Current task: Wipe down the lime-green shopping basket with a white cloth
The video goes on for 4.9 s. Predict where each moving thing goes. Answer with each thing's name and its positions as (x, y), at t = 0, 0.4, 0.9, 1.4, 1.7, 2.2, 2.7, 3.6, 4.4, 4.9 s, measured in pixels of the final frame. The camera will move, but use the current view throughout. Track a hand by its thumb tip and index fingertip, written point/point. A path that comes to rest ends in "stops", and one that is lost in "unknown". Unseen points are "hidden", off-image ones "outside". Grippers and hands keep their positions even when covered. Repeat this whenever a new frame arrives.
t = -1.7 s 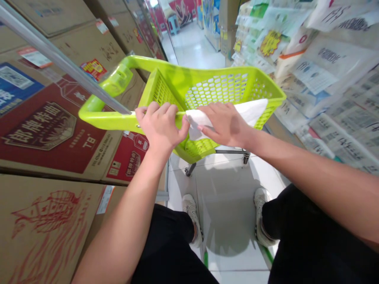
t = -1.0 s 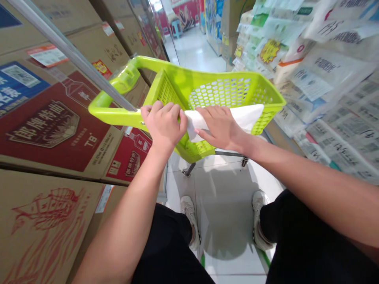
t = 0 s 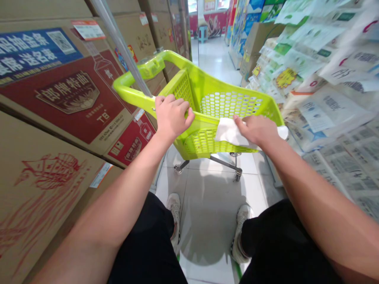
lime-green shopping cart: (207, 109) (209, 103) (207, 113) (215, 111) (218, 108) (225, 107) (229, 106) (234, 107) (240, 110) (241, 109)
white cloth: (246, 133) (229, 128) (240, 146) (221, 154) (212, 163) (206, 147) (213, 155) (230, 154) (232, 160) (236, 155)
left hand: (190, 111)/(189, 116) (198, 108)/(195, 116) (182, 105)/(181, 97) (191, 99)/(187, 96) (204, 122)/(203, 112) (193, 118)/(195, 107) (194, 123)/(192, 116) (197, 129)/(199, 121) (203, 133)/(208, 128) (205, 125)/(206, 120)
right hand: (232, 118)/(240, 127) (202, 122)/(208, 112) (238, 143)/(240, 145) (221, 142)/(223, 140) (220, 156)/(223, 160) (235, 129)/(232, 129) (224, 137)/(223, 132) (202, 147)/(210, 148) (198, 148)/(207, 151) (206, 150)/(214, 153)

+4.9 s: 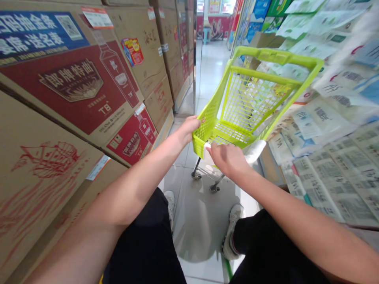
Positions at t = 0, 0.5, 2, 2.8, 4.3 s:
lime-green shopping cart: (243, 112) (244, 114) (231, 110) stops
white cloth: (236, 155) (229, 160) (246, 133) (252, 125) (259, 117)
left hand: (207, 125)/(208, 120) (207, 131)/(210, 126) (214, 162)/(206, 153) (217, 160)/(204, 152) (207, 152)/(192, 148)
right hand: (208, 149)/(215, 152) (200, 146)/(206, 149) (232, 125)/(232, 127) (227, 136)/(232, 140) (238, 120)/(240, 126)

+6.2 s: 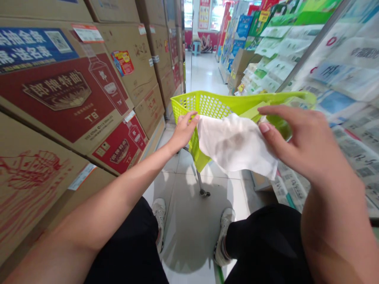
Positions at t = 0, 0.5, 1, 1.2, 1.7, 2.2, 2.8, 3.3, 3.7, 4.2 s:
lime-green shopping cart: (231, 109) (229, 117) (240, 122) (241, 123) (237, 122) (225, 121) (223, 125) (225, 124) (217, 125) (215, 112)
white cloth: (237, 144) (232, 119) (249, 124) (253, 123) (261, 124) (253, 125) (245, 128) (245, 130) (262, 128) (212, 125)
left hand: (199, 116)/(198, 113) (189, 100)/(197, 100) (210, 117)/(212, 96) (204, 109)/(207, 97) (210, 112)/(204, 118) (199, 107)/(197, 115) (191, 109)/(196, 114) (188, 103)/(189, 116) (182, 90)/(180, 106) (191, 98)/(183, 89)
right hand: (260, 126)/(254, 120) (283, 95)/(275, 81) (232, 110)/(229, 110) (233, 111)/(235, 116) (216, 128)/(218, 112) (231, 128)/(233, 107) (213, 139)/(229, 109) (211, 143)/(225, 110) (273, 121)/(277, 132) (240, 131)/(234, 117)

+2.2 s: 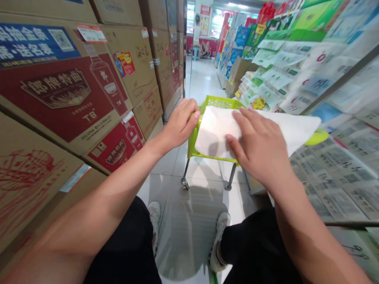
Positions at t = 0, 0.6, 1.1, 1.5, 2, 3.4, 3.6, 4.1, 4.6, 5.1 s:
lime-green shopping cart: (225, 128) (223, 131) (225, 131) (217, 130) (216, 118) (230, 125) (230, 124) (219, 126) (215, 125) (213, 124)
white cloth: (252, 133) (245, 135) (244, 137) (259, 135) (212, 131) (245, 147) (247, 149) (254, 151) (226, 146) (235, 146)
left hand: (202, 114)/(198, 121) (193, 115)/(197, 119) (191, 110)/(190, 121) (184, 96)/(181, 111) (193, 104)/(185, 95) (234, 135)/(234, 128) (226, 138)/(228, 133) (199, 129)/(210, 126) (196, 129)/(205, 125) (198, 129)/(205, 126)
right hand: (231, 134)/(233, 115) (214, 145)/(229, 116) (213, 149)/(225, 117) (269, 129)/(273, 139) (240, 138)/(234, 124) (262, 132)/(270, 123) (237, 131)/(235, 128) (243, 135)/(246, 144) (210, 137)/(212, 131) (215, 139)/(226, 137)

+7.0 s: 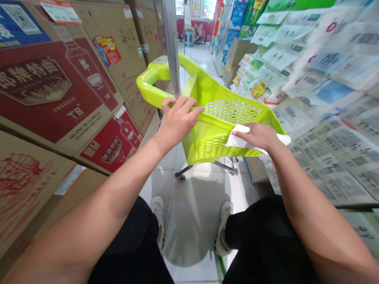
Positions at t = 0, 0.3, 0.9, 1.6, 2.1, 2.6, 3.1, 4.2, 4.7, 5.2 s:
lime-green shopping cart: (213, 112) (214, 112) (211, 112) (203, 107) (201, 104) (201, 103) (200, 103) (212, 108) (221, 106) (215, 110)
white cloth: (252, 138) (259, 139) (245, 147) (199, 150) (210, 149) (212, 147) (216, 139) (214, 150) (219, 153) (189, 155)
left hand: (194, 119)/(205, 113) (192, 119)/(204, 110) (188, 118)/(189, 92) (185, 120)/(184, 113) (189, 125)/(189, 126) unknown
right hand: (230, 131)/(240, 132) (250, 134)/(257, 136) (234, 137)/(247, 147) (211, 145)/(221, 154) (232, 123)/(234, 116) (183, 148)/(189, 145) (196, 147)/(204, 144) (189, 148)/(195, 147) (187, 149)/(195, 147) (194, 152)/(204, 142)

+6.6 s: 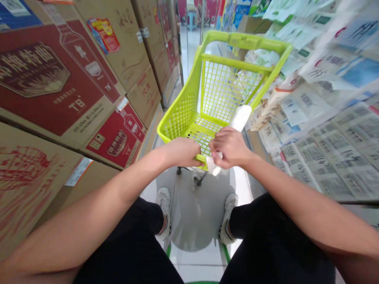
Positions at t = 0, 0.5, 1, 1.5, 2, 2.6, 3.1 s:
lime-green shopping cart: (216, 101) (216, 99) (220, 99) (223, 100) (215, 101) (225, 105) (231, 108)
white cloth: (230, 136) (236, 125) (235, 116) (221, 121) (206, 125) (203, 127) (204, 132)
left hand: (199, 162)/(192, 158) (208, 157)/(192, 151) (184, 140)/(174, 136) (192, 133)/(194, 119) (185, 132)/(180, 126) (180, 127)/(178, 126) (182, 131)/(185, 123)
right hand: (212, 149)/(218, 150) (220, 130)/(225, 134) (223, 119)/(221, 115) (197, 128)/(202, 121) (195, 124)/(204, 122) (209, 121)/(220, 120) (193, 126)/(199, 126)

